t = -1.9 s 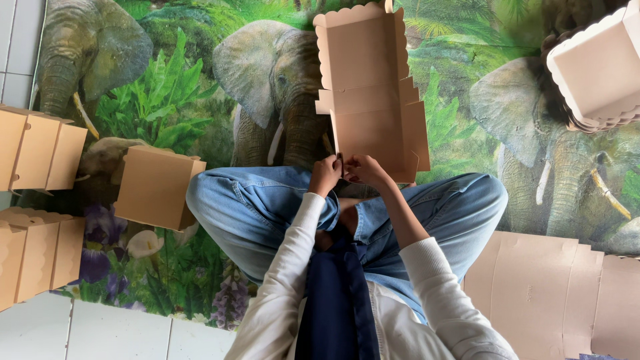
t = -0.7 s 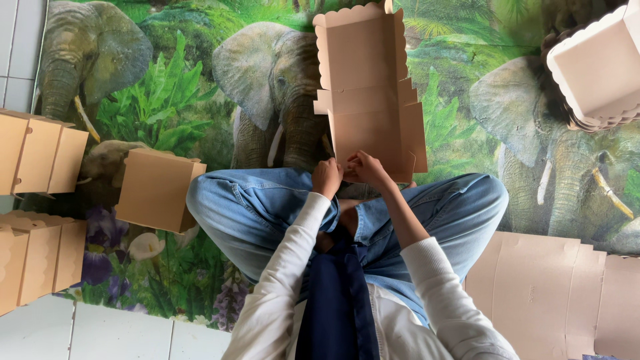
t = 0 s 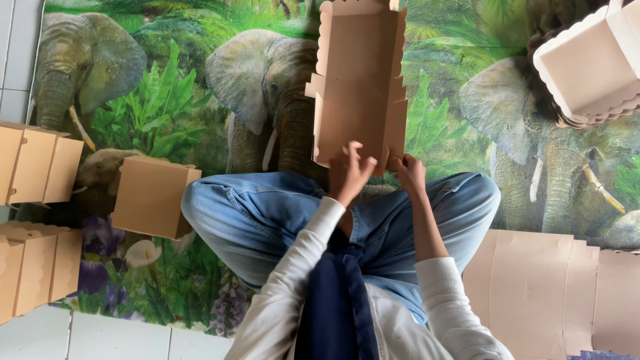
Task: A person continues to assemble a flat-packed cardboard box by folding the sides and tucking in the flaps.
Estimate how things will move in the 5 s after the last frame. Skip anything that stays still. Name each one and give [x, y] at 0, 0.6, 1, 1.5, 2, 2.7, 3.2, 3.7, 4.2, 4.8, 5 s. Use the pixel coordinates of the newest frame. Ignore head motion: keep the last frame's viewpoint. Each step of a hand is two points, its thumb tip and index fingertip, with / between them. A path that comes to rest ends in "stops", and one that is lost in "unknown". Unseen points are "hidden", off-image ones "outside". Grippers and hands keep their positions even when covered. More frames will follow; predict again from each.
left hand: [373, 159]/[360, 147] [378, 162]/[369, 161] [368, 157]/[365, 157] [360, 144]/[355, 149] [362, 152]/[356, 156] [364, 158]/[360, 158] [362, 160]/[359, 160] [368, 167]/[363, 162] [362, 166]/[361, 162] [366, 169]/[364, 162] [367, 168]/[363, 161]
right hand: [395, 157]/[396, 163] [383, 161]/[386, 163] [368, 158]/[406, 137] [359, 148]/[378, 125] [372, 148]/[382, 141] [366, 162]/[368, 164] stops

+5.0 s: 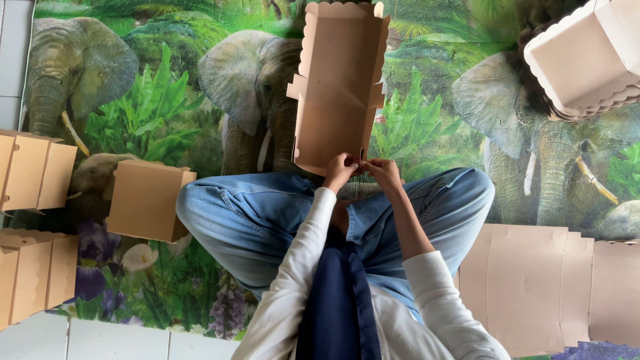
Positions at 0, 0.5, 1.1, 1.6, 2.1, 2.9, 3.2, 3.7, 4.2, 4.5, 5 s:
brown cardboard box with scalloped lid: [338, 90] [338, 92] [338, 91] [336, 93] [335, 92] [336, 94] [336, 94] [337, 96] [336, 95] [334, 103] [338, 104]
left hand: [361, 166]/[357, 159] [360, 165]/[358, 160] [356, 165]/[358, 154] [365, 170]/[356, 161] [356, 167]/[352, 162] [355, 166]/[354, 165] [350, 170]/[347, 167] [356, 169]/[353, 165] [361, 168]/[350, 160] [358, 183]/[351, 171] [362, 181]/[364, 168]
right hand: [362, 161]/[361, 162] [364, 161]/[363, 162] [363, 161]/[361, 162] [374, 165]/[366, 159] [377, 165]/[369, 157] [360, 160]/[359, 160] [354, 162]/[359, 168] [358, 168]/[364, 172] [361, 172]/[366, 175] [361, 162]/[369, 165] [371, 109]/[377, 116]

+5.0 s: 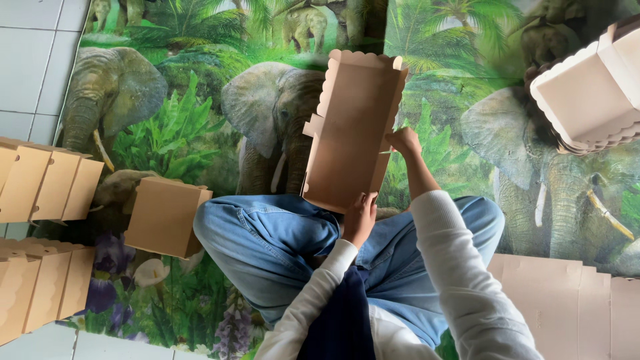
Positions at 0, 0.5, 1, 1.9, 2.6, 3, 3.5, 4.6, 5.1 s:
brown cardboard box with scalloped lid: [353, 133] [340, 137] [332, 162] [334, 167] [338, 159] [341, 155] [340, 153] [345, 152] [342, 158]
left hand: [374, 206]/[376, 194] [371, 171]/[354, 164] [365, 158]/[359, 161] [366, 161]/[356, 163] [377, 166]/[370, 171] [381, 169]/[373, 168] [382, 166]/[373, 163] [380, 170]/[378, 168] [380, 172]/[381, 170]
right hand: [384, 138]/[390, 145] [376, 157]/[378, 159] [374, 172]/[378, 159] [366, 168]/[375, 151] [386, 176]/[388, 178] [387, 173]/[389, 177] [384, 171]/[381, 178] [380, 170]/[380, 178] [381, 178]/[381, 184]

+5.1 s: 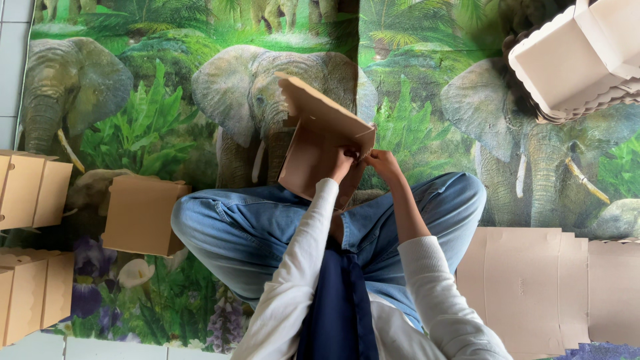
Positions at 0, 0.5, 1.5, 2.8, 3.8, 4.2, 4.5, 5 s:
brown cardboard box with scalloped lid: [323, 138] [324, 136] [326, 133] [324, 126] [326, 130] [324, 131] [325, 132] [350, 137]
left hand: [364, 149]/[364, 148] [361, 151]/[362, 146] [361, 148]/[359, 148] [355, 154]/[353, 155] [360, 158]/[352, 159] [354, 156]/[353, 159] [348, 163]/[349, 161] [320, 139]/[290, 121]
right hand: [363, 155]/[364, 162] [365, 154]/[363, 157] [366, 156]/[367, 156] [382, 164]/[368, 152] [368, 160]/[362, 155] [354, 161]/[358, 157] [353, 153]/[354, 156] [384, 141]/[382, 142]

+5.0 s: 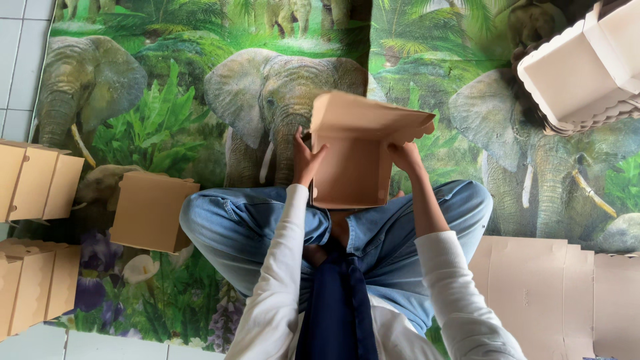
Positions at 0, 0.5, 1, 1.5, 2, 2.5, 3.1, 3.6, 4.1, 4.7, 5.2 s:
brown cardboard box with scalloped lid: [357, 143] [365, 145] [371, 136] [361, 153] [359, 150] [358, 160] [360, 167] [352, 156] [352, 144] [346, 146] [343, 136]
left hand: [328, 145]/[299, 125] [323, 152]/[318, 135] [325, 159]/[318, 137] [320, 146]/[317, 147] [316, 147]/[317, 149] [319, 146]/[319, 148] [313, 151]/[316, 151] [308, 153]/[308, 154] [307, 157]/[308, 158] [326, 136]/[315, 145] [320, 131]/[323, 136]
right hand: [390, 148]/[389, 149] [339, 152]/[349, 157] [337, 123]/[343, 125] [330, 147]/[333, 146] [326, 147]/[330, 149] [317, 145]/[322, 141] [324, 150]/[323, 143] [311, 132]/[320, 132] [339, 78]/[352, 44] [337, 103]/[343, 100] [365, 72]/[395, 35]

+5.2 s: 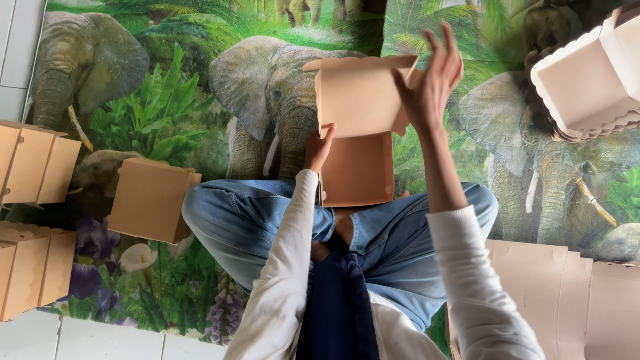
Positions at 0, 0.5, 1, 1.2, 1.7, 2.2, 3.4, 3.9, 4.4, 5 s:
left hand: [334, 126]/[336, 131] [333, 123]/[326, 123] [328, 126]/[318, 123] [320, 127]/[310, 124] [322, 148]/[321, 147] [317, 148]/[320, 151] [319, 144]/[320, 144] [325, 144]/[324, 145] [323, 143]/[321, 149] [323, 146]/[319, 155]
right hand: [389, 69]/[425, 31] [383, 109]/[385, 113] [392, 121]/[396, 119] [405, 122]/[418, 115] [317, 129]/[329, 140] [331, 134]/[331, 135] [331, 139]/[329, 138] stops

